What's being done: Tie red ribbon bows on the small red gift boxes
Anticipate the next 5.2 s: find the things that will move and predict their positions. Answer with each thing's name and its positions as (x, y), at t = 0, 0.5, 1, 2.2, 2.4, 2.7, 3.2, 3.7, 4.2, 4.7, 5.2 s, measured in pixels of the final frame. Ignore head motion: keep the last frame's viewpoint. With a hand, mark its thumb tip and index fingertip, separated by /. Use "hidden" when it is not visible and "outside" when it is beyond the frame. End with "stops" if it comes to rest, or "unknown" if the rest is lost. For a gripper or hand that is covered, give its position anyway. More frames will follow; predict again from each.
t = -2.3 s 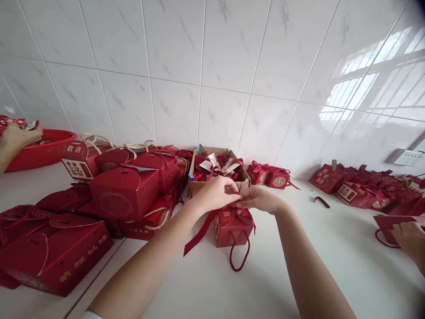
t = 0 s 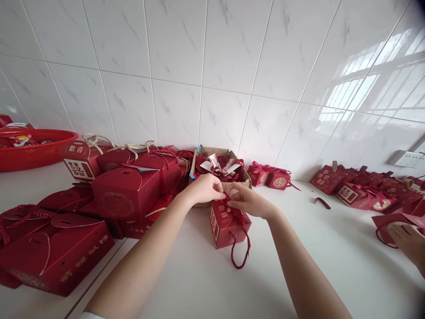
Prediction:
red satin ribbon: (230, 204) (232, 204) (238, 210) (239, 212) (239, 212) (241, 210) (240, 210) (237, 209) (236, 210) (236, 212) (238, 214)
left hand: (226, 197)/(221, 197) (224, 198)/(223, 198) (230, 193)/(232, 197) (230, 201)/(236, 195) (233, 198)/(237, 195) (232, 199)/(236, 191) (232, 201)/(231, 199) (233, 203)/(231, 206) (228, 206)/(226, 208) (230, 209)/(229, 210) (233, 208)/(231, 209)
right hand: (227, 204)/(230, 197) (229, 201)/(226, 203) (236, 200)/(233, 206) (233, 206)/(247, 206) (236, 203)/(249, 203) (237, 202)/(250, 202) (238, 202)/(252, 199) (237, 201)/(253, 203) (243, 204)/(234, 206) (247, 208)/(254, 210) (240, 203)/(237, 198)

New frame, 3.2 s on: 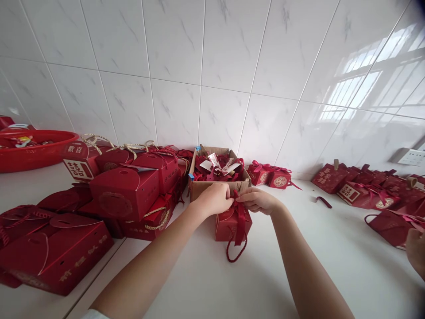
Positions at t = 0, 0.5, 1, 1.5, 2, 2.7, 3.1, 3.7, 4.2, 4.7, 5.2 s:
left hand: (231, 200)/(230, 199) (232, 203)/(231, 206) (227, 205)/(226, 208) (229, 208)/(228, 210) (232, 208)/(231, 208) (229, 204)/(232, 200) (234, 205)/(234, 204) (233, 208)/(240, 195) (238, 200)/(234, 197) (238, 203)/(229, 203) (238, 204)/(226, 202)
right hand: (237, 201)/(251, 199) (236, 200)/(253, 203) (242, 203)/(233, 205) (246, 207)/(253, 210) (239, 203)/(236, 198) (246, 212)/(233, 212) (246, 213)/(234, 215) (245, 213)/(236, 212) (246, 213)/(240, 210) (245, 211)/(238, 207) (250, 211)/(236, 209)

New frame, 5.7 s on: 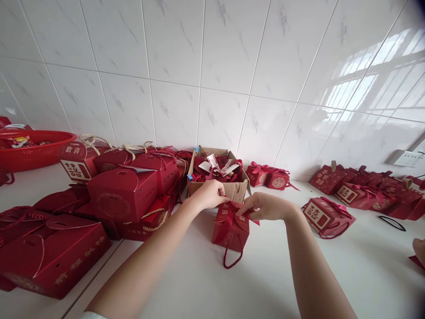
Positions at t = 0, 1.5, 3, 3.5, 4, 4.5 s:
left hand: (232, 201)/(222, 200) (243, 204)/(232, 208) (231, 217)/(226, 209) (228, 218)/(223, 213) (231, 214)/(220, 216) (229, 213)/(218, 214)
right hand: (253, 218)/(237, 219) (247, 222)/(236, 195) (246, 196)/(241, 191) (238, 208)/(235, 208) (237, 213)/(234, 213) (241, 211)/(237, 214)

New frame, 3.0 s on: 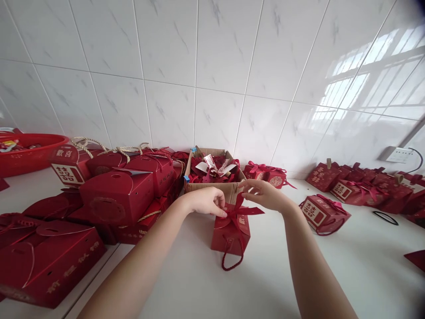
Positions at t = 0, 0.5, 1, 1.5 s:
left hand: (228, 217)/(223, 209) (225, 218)/(220, 214) (229, 215)/(217, 217) (226, 214)/(216, 215)
right hand: (243, 196)/(239, 191) (235, 209)/(232, 209) (234, 213)/(232, 214) (238, 211)/(235, 214)

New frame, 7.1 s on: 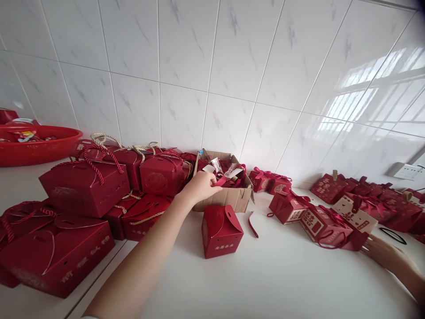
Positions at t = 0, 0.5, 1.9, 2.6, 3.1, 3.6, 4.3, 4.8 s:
red satin ribbon: (220, 182) (258, 194) (268, 301) (277, 256) (264, 253) (265, 251) (258, 249) (247, 240)
left hand: (224, 187)/(216, 190) (257, 206)/(250, 213) unknown

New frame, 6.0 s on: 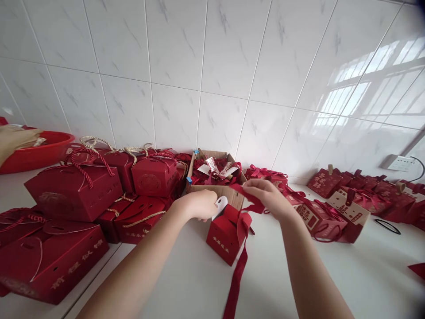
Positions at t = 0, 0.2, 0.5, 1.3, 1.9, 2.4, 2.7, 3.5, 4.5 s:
red satin ribbon: (244, 248) (244, 248) (246, 250) (247, 248) (246, 247) (240, 222) (219, 210) (225, 213) (225, 214)
left hand: (219, 209)/(208, 219) (217, 212)/(208, 221) (216, 213)/(208, 221) (219, 213)/(209, 221) (214, 206)/(211, 211) (179, 139)/(178, 143) (168, 136)/(171, 140) (194, 152)/(200, 152) (205, 161)/(208, 146)
right hand: (244, 188)/(246, 193) (230, 202)/(238, 206) (233, 204)/(243, 205) (225, 205)/(225, 207) (226, 205)/(224, 207) (256, 221)/(247, 216) (242, 227)/(229, 204) (250, 195)/(245, 195) (271, 171)/(270, 166)

